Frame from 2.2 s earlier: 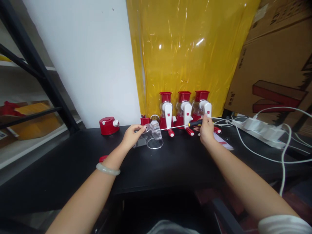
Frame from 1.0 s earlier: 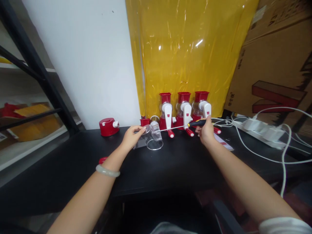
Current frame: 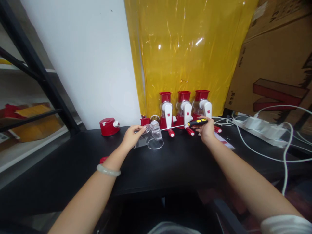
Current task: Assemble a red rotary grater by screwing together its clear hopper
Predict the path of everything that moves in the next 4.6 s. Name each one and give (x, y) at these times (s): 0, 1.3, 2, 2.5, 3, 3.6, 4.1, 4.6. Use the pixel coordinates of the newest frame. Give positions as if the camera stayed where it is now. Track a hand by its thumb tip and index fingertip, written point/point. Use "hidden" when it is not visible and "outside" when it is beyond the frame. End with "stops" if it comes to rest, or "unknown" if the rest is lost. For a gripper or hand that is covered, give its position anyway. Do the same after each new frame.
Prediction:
right hand: (207, 116)/(199, 118) (202, 114)/(198, 115) (203, 118)/(198, 115) (202, 113)/(201, 120) (203, 118)/(199, 116) (199, 115)/(201, 121) stops

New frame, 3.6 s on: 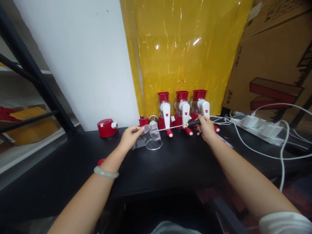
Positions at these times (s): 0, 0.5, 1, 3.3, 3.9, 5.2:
black and yellow screwdriver: (188, 124) (187, 122) (188, 123) (183, 126) (182, 126) (179, 125)
left hand: (145, 129)/(144, 131) (146, 129)/(144, 131) (146, 129)/(145, 131) (149, 140)/(142, 124) (140, 127)/(137, 120) (111, 130)/(96, 120)
right hand: (198, 115)/(199, 120) (201, 114)/(197, 117) (199, 114)/(199, 117) (195, 121)/(193, 123) (192, 121)/(192, 121) (164, 135)/(160, 127)

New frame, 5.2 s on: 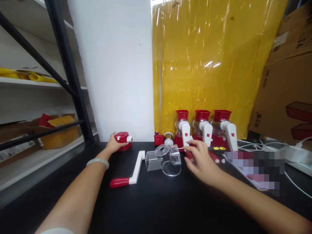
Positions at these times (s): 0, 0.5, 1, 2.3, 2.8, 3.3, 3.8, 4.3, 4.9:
clear plastic hopper: (164, 159) (165, 160) (174, 114) (161, 132) (160, 133) (159, 133) (161, 134) (163, 134) (149, 126)
red grater base with white knob: (123, 140) (125, 136) (150, 155) (164, 160) (163, 159) (163, 160) (163, 160) (163, 161) (156, 155)
left hand: (128, 143)/(115, 131) (130, 142)/(113, 119) (153, 164)/(143, 135) (164, 154)/(159, 147) (165, 154)/(157, 147) (164, 155)/(159, 147) (164, 156)/(160, 149) (164, 156)/(158, 146) (154, 148)/(150, 139)
right hand: (186, 158)/(183, 148) (161, 164)/(156, 147) (171, 114)/(180, 105) (155, 139)/(168, 119) (154, 123)/(158, 110) (151, 116)/(152, 113) (145, 116)/(153, 113) (147, 120)/(153, 116) (165, 113)/(167, 118)

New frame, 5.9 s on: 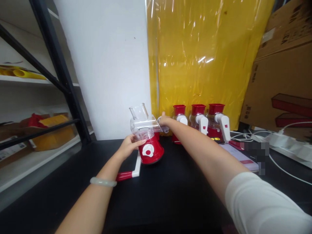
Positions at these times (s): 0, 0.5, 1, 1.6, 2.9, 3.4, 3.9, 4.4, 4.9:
clear plastic hopper: (143, 122) (151, 129) (156, 130) (157, 131) (160, 131) stops
red grater base with white knob: (151, 150) (156, 156) (160, 158) (163, 159) stops
metal grater drum: (168, 131) (173, 123) (168, 134) (166, 136) (164, 135) stops
white crank with red grip: (136, 172) (136, 172) (136, 172) (136, 172) (136, 171) (136, 138) (136, 135) (140, 136) (139, 139)
left hand: (147, 141)/(145, 136) (154, 148)/(152, 140) (156, 153)/(154, 140) (151, 140)/(146, 128) (146, 149)/(140, 150) (139, 134)/(135, 133) (140, 138)/(140, 130) (143, 138)/(143, 129) (143, 139)/(144, 131)

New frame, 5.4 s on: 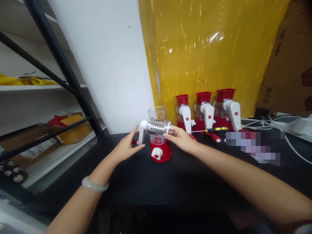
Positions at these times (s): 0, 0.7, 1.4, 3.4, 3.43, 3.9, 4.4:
white crank with red grip: (140, 136) (128, 147) (137, 127) (135, 140) (135, 141) (128, 112) (137, 134)
left hand: (143, 145)/(140, 127) (118, 157)/(115, 158) (130, 129)/(129, 129) unknown
right hand: (162, 136)/(161, 130) (163, 129)/(168, 120) (163, 125)/(162, 119) (162, 125)/(162, 119) (162, 125)/(162, 119) (163, 124)/(162, 120) (168, 117)/(162, 119)

